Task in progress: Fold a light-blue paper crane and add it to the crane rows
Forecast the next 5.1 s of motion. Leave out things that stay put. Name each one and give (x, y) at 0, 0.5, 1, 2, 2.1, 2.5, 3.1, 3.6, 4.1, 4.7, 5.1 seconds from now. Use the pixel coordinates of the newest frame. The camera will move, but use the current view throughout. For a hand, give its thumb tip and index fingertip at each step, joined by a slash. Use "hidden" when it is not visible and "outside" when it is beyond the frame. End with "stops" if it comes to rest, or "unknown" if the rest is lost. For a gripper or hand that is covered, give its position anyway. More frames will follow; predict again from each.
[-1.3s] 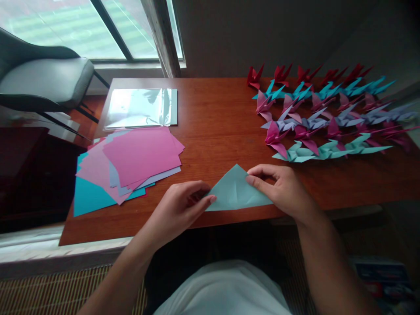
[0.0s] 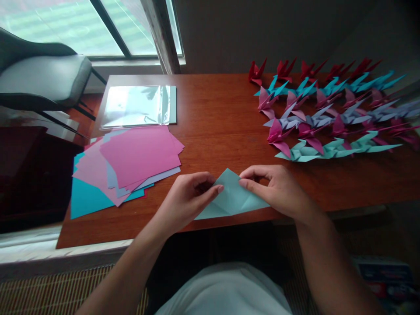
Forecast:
light-blue origami paper sheet: (230, 199) (229, 180) (219, 170) (215, 170) (216, 170) (216, 173) (216, 173) (222, 171) (224, 171) (221, 172) (221, 176)
left hand: (226, 190)/(217, 198) (222, 185)/(223, 167) (244, 206)/(234, 178) (247, 208)/(233, 176) (248, 211)/(233, 178) (258, 229)/(235, 186) (262, 233)/(251, 184) (258, 224)/(236, 184) (255, 223)/(236, 183) (251, 226)/(234, 185) (224, 230)/(209, 191)
right hand: (240, 181)/(239, 187) (234, 165)/(231, 169) (233, 160)/(231, 166) (222, 158)/(221, 163) (222, 159)/(221, 163) (222, 159)/(221, 162) (222, 158)/(221, 162) (245, 177)/(239, 165) (273, 182)/(260, 170) (240, 180)/(232, 174) (240, 180)/(232, 175)

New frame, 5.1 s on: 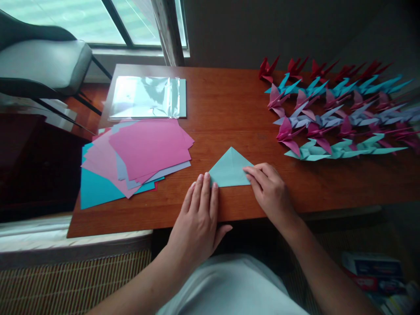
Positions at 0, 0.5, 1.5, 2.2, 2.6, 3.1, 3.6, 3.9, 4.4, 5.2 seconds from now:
light-blue origami paper sheet: (230, 171) (231, 172) (230, 170) (227, 181) (233, 180) (237, 184) (243, 189) (239, 189) (237, 185) (237, 161)
left hand: (232, 224)/(218, 185) (214, 222)/(197, 185) (251, 218)/(243, 184) (208, 174)/(226, 172) (221, 185)/(219, 178) (227, 192)/(233, 189) (214, 196)/(232, 180) (209, 200)/(233, 186) (218, 200)/(238, 182) (214, 172)/(207, 154)
right hand: (250, 176)/(241, 171) (250, 174)/(242, 171) (250, 171)/(248, 171) (241, 212)/(239, 212) (253, 181)/(264, 157) (270, 170)/(267, 161) (281, 184)/(277, 181) (278, 192)/(269, 193) (258, 198)/(243, 187) (260, 172)/(276, 144)

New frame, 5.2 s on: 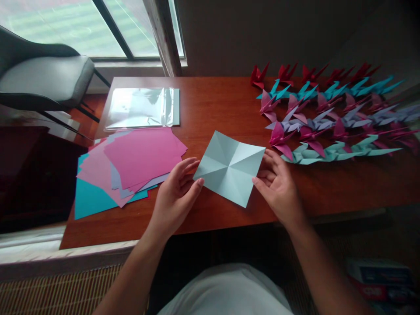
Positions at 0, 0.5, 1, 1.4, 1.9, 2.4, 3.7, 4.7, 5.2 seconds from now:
light-blue origami paper sheet: (229, 168) (228, 186) (229, 187) (231, 189) (231, 186) (230, 187) (229, 190) (231, 190) (232, 190)
left hand: (205, 180)/(199, 162) (198, 183)/(201, 173) (220, 188)/(225, 173) (222, 187)/(224, 172) (224, 182)/(220, 152) (224, 183)/(218, 152) (225, 182)/(218, 151) (229, 198)/(230, 176) (229, 198)/(230, 175)
right hand: (252, 178)/(267, 150) (256, 174)/(255, 167) (242, 180)/(247, 168) (249, 179)/(252, 181) (249, 179)/(247, 174) (251, 184)/(240, 168) (246, 194)/(232, 187) (246, 194)/(232, 186) (242, 187)/(234, 178)

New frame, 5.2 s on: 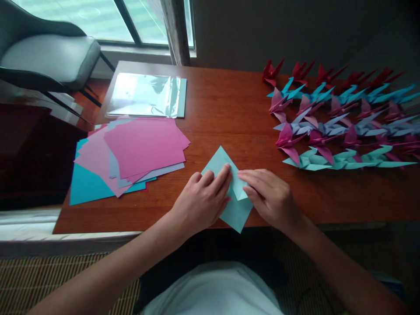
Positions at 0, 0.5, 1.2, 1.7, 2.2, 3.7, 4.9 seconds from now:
light-blue origami paper sheet: (233, 189) (232, 188) (232, 188) (233, 188) (232, 188) (231, 189) (221, 191)
left hand: (228, 197)/(232, 174) (228, 196)/(232, 174) (228, 197)/(233, 173) (228, 196)/(232, 174) (228, 196)/(232, 174) (229, 199)/(226, 177) (196, 181)/(191, 167)
right hand: (243, 187)/(236, 177) (225, 151)/(226, 151) (236, 165)/(239, 168) (229, 153)/(235, 157) (222, 139)/(227, 144) (233, 154)/(235, 148) (228, 186)/(229, 172)

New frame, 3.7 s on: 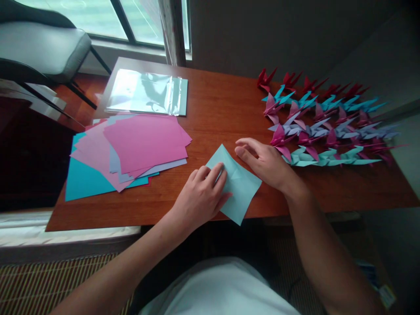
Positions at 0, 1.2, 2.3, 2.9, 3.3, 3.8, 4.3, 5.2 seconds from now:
light-blue origami paper sheet: (232, 184) (223, 185) (221, 186) (219, 189) (221, 190) (226, 190) stops
left hand: (230, 192)/(226, 173) (200, 175)/(194, 162) (210, 175)/(203, 161) (210, 184)/(207, 167) (210, 185)/(209, 172) (226, 200)/(220, 170) (239, 217)/(224, 176) (239, 219)/(226, 178)
right hand: (235, 150)/(235, 146) (229, 180)/(229, 168) (225, 183)/(222, 168) (220, 181)/(222, 166) (222, 180)/(223, 166) (226, 172)/(220, 158) (229, 170)/(220, 150) (227, 170)/(220, 151)

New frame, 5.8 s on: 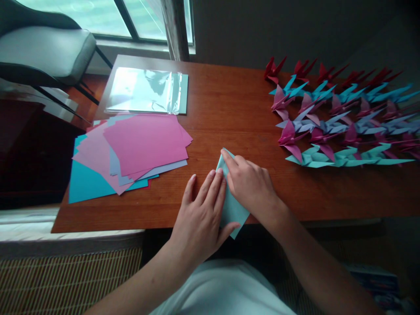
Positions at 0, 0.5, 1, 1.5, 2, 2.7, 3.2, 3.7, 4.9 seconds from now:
right hand: (228, 170)/(223, 150) (231, 167)/(226, 144) (231, 174)/(223, 156) (228, 169)/(223, 150) (228, 170)/(222, 148) (228, 180)/(216, 168) (229, 182)/(218, 173) (216, 166)/(221, 145) (216, 168)/(207, 137)

